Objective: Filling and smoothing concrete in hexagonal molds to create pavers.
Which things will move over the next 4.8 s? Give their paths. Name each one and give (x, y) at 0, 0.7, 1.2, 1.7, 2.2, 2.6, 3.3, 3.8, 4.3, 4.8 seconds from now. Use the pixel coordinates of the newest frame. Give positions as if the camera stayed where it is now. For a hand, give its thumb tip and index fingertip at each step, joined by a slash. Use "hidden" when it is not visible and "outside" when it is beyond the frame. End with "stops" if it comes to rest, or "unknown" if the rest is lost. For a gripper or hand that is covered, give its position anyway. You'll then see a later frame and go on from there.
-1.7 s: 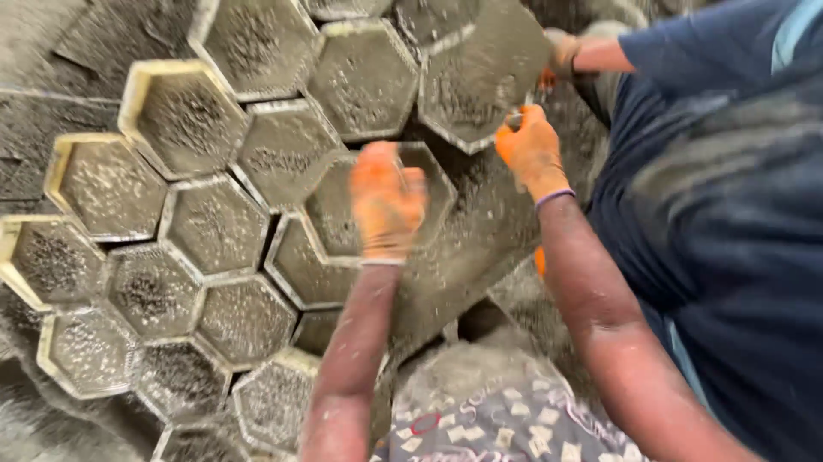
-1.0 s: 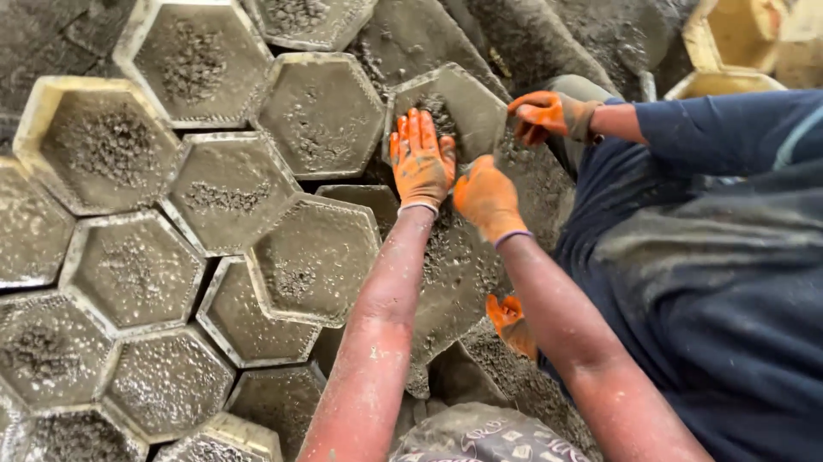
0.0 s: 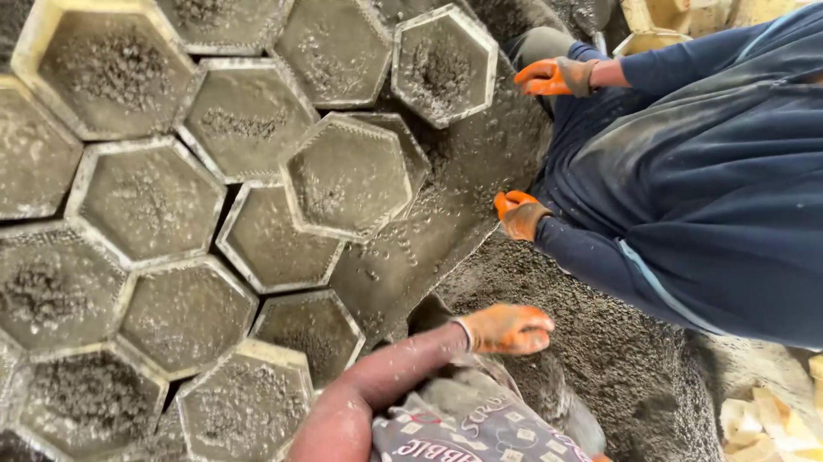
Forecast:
metal trowel: (474, 95) (480, 60) (489, 55) (456, 73) (411, 65) outside (325, 116) (328, 255) (306, 310) (330, 256)
hexagonal concrete-filled mold: (346, 177) (346, 177) (346, 177) (346, 177) (370, 138) (320, 92) (304, 110) (321, 126) stops
hexagonal concrete-filled mold: (247, 408) (247, 408) (247, 408) (247, 408) (247, 408) (247, 408) (247, 408) (282, 396) (310, 376) (320, 319)
left hand: (543, 343)/(549, 327) (438, 302)/(438, 285) (419, 288)/(416, 272) (379, 250)/(369, 244) (332, 168)/(328, 173) (306, 147)/(312, 152) (340, 343)/(330, 334) (270, 420)/(257, 420) (278, 394)/(276, 398) (286, 336)/(275, 332)
right hand: (561, 443)/(558, 443) (483, 113)/(494, 124) (486, 85)/(494, 97) (463, 107)/(469, 119) (413, 121)/(418, 114) (383, 60)/(399, 62) (355, 157)/(366, 156) (368, 284)/(364, 277) (350, 325)/(354, 312) (368, 288)/(378, 280)

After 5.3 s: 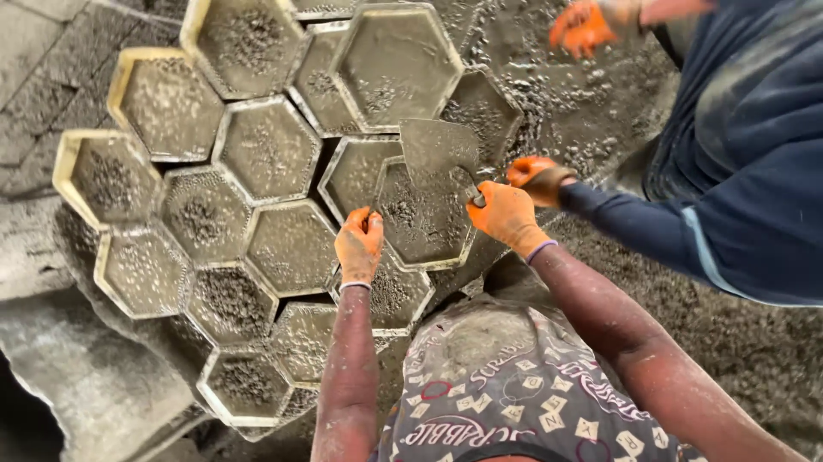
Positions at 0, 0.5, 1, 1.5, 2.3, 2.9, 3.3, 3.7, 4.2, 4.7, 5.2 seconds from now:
metal trowel: (442, 160) (454, 160) (451, 178) (455, 154) outside (490, 199) (465, 230) (454, 246) (540, 126) (553, 19) outside
hexagonal concrete-filled mold: (424, 213) (423, 212) (424, 214) (422, 210) (420, 66) (383, 114) (383, 114) (383, 114) hidden hidden hidden
white hexagonal mold: (390, 293) (390, 293) (390, 293) (390, 293) (390, 293) (390, 293) (390, 293) (373, 309) (408, 275) (437, 252) (469, 243)
hexagonal concrete-filled mold: (478, 118) (478, 118) (478, 118) (478, 118) (478, 118) (478, 118) (478, 118) (478, 118) (478, 118) (515, 96) (565, 47)
left hand: (375, 214)/(367, 208) (368, 214)/(361, 210) (371, 212)/(363, 210) (375, 208)/(369, 207) (366, 85)/(366, 90) (407, 215)/(396, 205) (395, 341)/(389, 336) (404, 318)/(401, 315) (422, 310)/(409, 307) (437, 303)/(415, 310) (470, 294)/(458, 299)
right hand: (468, 202)/(481, 200) (472, 208)/(486, 207) (473, 209)/(484, 198) (470, 203)/(477, 194) (477, 46)/(492, 45) (508, 242)/(510, 242) (484, 271)/(495, 267) (478, 283)/(488, 268) (549, 175)/(563, 180) (572, 70)/(580, 53) outside

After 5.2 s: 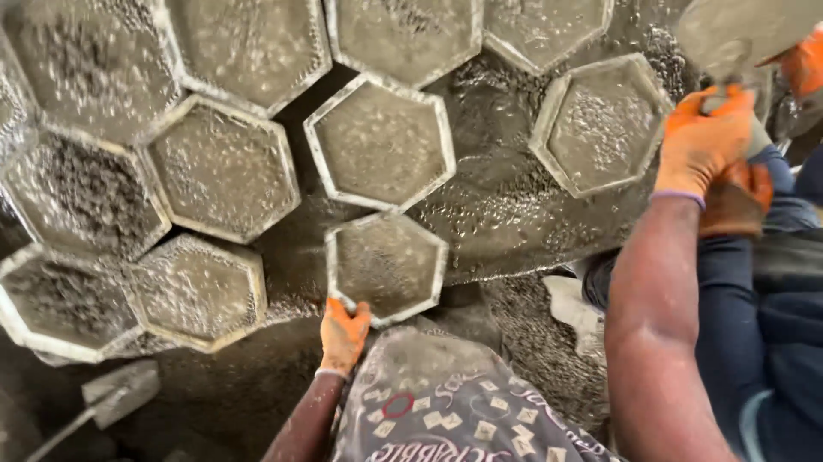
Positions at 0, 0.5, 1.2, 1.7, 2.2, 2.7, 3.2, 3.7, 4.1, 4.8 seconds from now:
metal trowel: (739, 36) (499, 208) (324, 243) (224, 273) (257, 159) (334, 176) (407, 176) (413, 155) (440, 148) (423, 121)
white hexagonal mold: (386, 267) (484, 231) (537, 225) (537, 225) (537, 225) (537, 225) (537, 225) hidden hidden hidden
cream hexagonal mold: (219, 167) (219, 167) (219, 167) (219, 167) (264, 180) (317, 204) (381, 214) (375, 201) (381, 205) (369, 162)
cream hexagonal mold: (195, 293) (195, 293) (195, 293) (215, 315) (236, 297) (244, 282) (125, 272) stops
white hexagonal mold: (404, 23) (404, 23) (404, 23) (404, 23) (404, 23) (404, 23) (404, 23) (404, 23) (404, 23) (272, 46)
left hand: (362, 303)/(348, 302) (467, 274)/(466, 276) (197, 349)/(179, 349) (200, 327)/(208, 330) (207, 331)/(201, 324) (213, 318)/(207, 314) (344, 224)/(324, 209) (364, 217)/(336, 203) (357, 208)/(349, 223) (306, 103)/(315, 116)
right hand: (695, 90)/(711, 76) (483, 256)/(493, 251) (350, 298)/(353, 279) (271, 294)/(278, 276) (291, 206)/(307, 198) (362, 224)/(373, 213) (432, 212)/(442, 198) (431, 194)/(443, 180) (452, 181)/(466, 168) (438, 156)/(451, 149)

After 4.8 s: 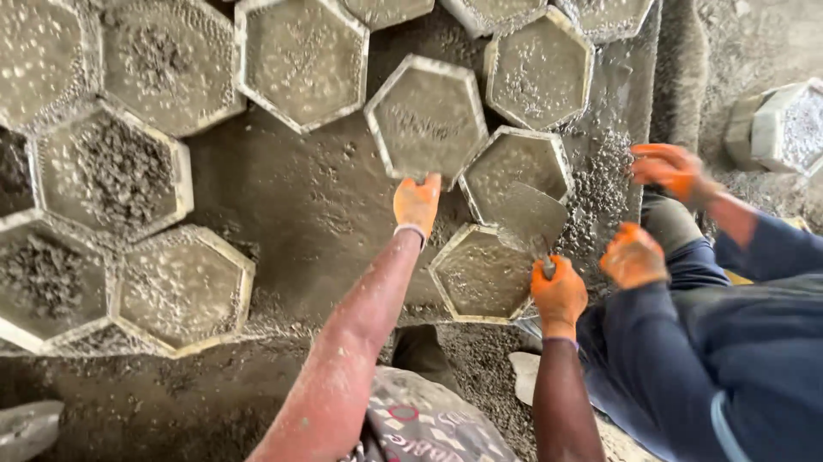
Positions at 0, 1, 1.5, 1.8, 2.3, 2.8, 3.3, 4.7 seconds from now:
metal trowel: (531, 225) (475, 273) (508, 274) (501, 291) (484, 297) (474, 298) (458, 308) (498, 294)
white hexagonal mold: (427, 121) (485, 174) stops
white hexagonal mold: (302, 60) (355, 193) (407, 228) stops
yellow hexagonal mold: hidden outside outside outside (383, 77) stops
hexagonal concrete-filled mold: (539, 69) (539, 69) (539, 69) (539, 69) (539, 69) (539, 69) (539, 69) (618, 50)
left hand: (435, 176)/(430, 189) (379, 240)/(385, 256) (404, 92)/(397, 100) outside (343, 18)/outside (333, 40)/(339, 37) (532, 10)/outside (549, 69)/(535, 55)
right hand: (538, 261)/(551, 258) (475, 317)/(487, 311) (499, 318)/(507, 306) (492, 338)/(497, 332) (481, 342)/(485, 334) (472, 341)/(474, 334) (458, 348)/(463, 341) (485, 337)/(488, 331)

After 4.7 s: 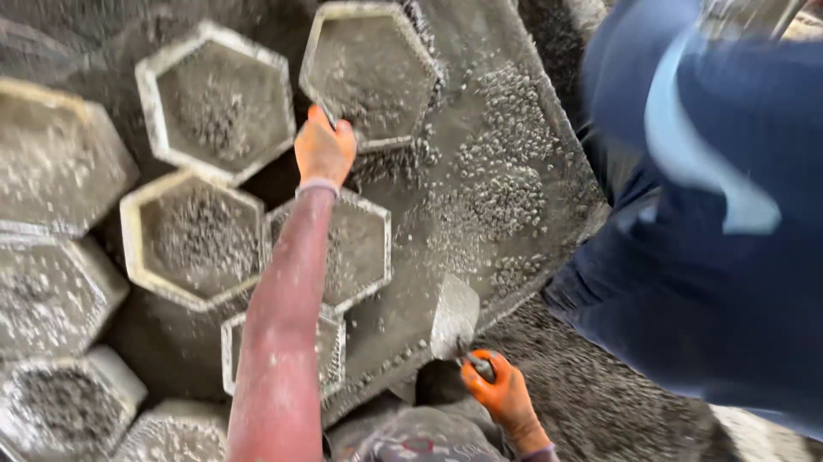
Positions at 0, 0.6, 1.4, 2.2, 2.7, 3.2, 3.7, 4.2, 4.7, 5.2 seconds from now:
metal trowel: (455, 321) (529, 337) (512, 239) (424, 266) (195, 217) (220, 247) (219, 301) (417, 361) (516, 355) (505, 282)
hexagonal concrete-filled mold: (369, 74) (507, 108) hidden hidden hidden hidden hidden hidden hidden hidden
left hand: (340, 122)/(323, 119) (496, 170)/(478, 148) (508, 216)/(497, 189) (410, 252)/(396, 230) (164, 360)/(138, 353) (213, 424)/(201, 411) (222, 412)/(213, 394) (291, 407)/(282, 388) (402, 332)/(390, 312) (416, 218)/(396, 193)
right hand: (467, 371)/(469, 360) (520, 380)/(512, 380) (510, 258)/(510, 268) (440, 289)/(440, 298) (244, 248)/(261, 235) (246, 277)/(262, 286) (246, 330)/(266, 338) (432, 414)/(433, 411) (512, 380)/(509, 388) (505, 320)/(506, 328)

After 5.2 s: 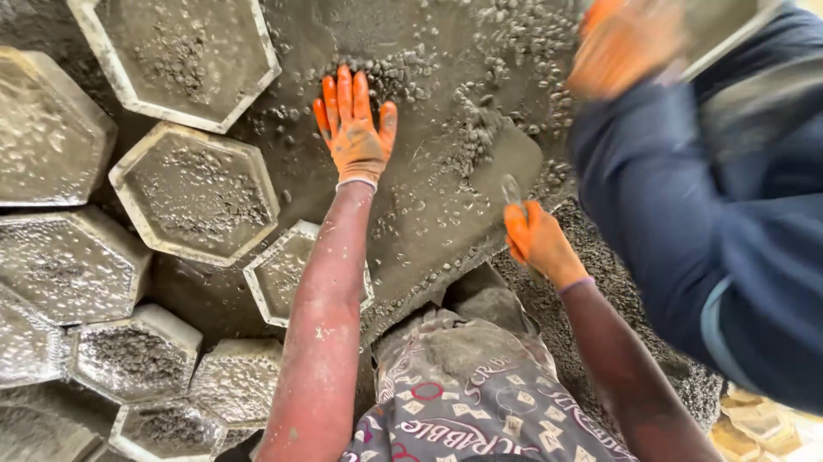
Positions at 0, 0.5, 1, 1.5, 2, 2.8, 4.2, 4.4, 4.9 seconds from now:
metal trowel: (505, 167) (385, 67) (315, 161) (447, 201) (527, 195) (424, 216) (512, 231) (563, 170) (507, 144)
cream hexagonal mold: hidden hidden hidden hidden hidden hidden (488, 147) (471, 154) (483, 157)
left hand: (389, 104)/(358, 75) (375, 48)/(361, 20) (362, 263)/(340, 241) (422, 285)/(402, 268) (426, 211)/(395, 193) (432, 201)/(417, 182) (431, 168)/(423, 172) (438, 192)/(434, 200) (500, 268)/(499, 263)
right hand: (509, 212)/(511, 221) (392, 114)/(410, 126) (359, 213)/(366, 218) (462, 244)/(477, 245) (538, 236)/(538, 239) (442, 254)/(441, 250) (544, 296)/(531, 289) (566, 251)/(554, 244) (486, 199)/(505, 195)

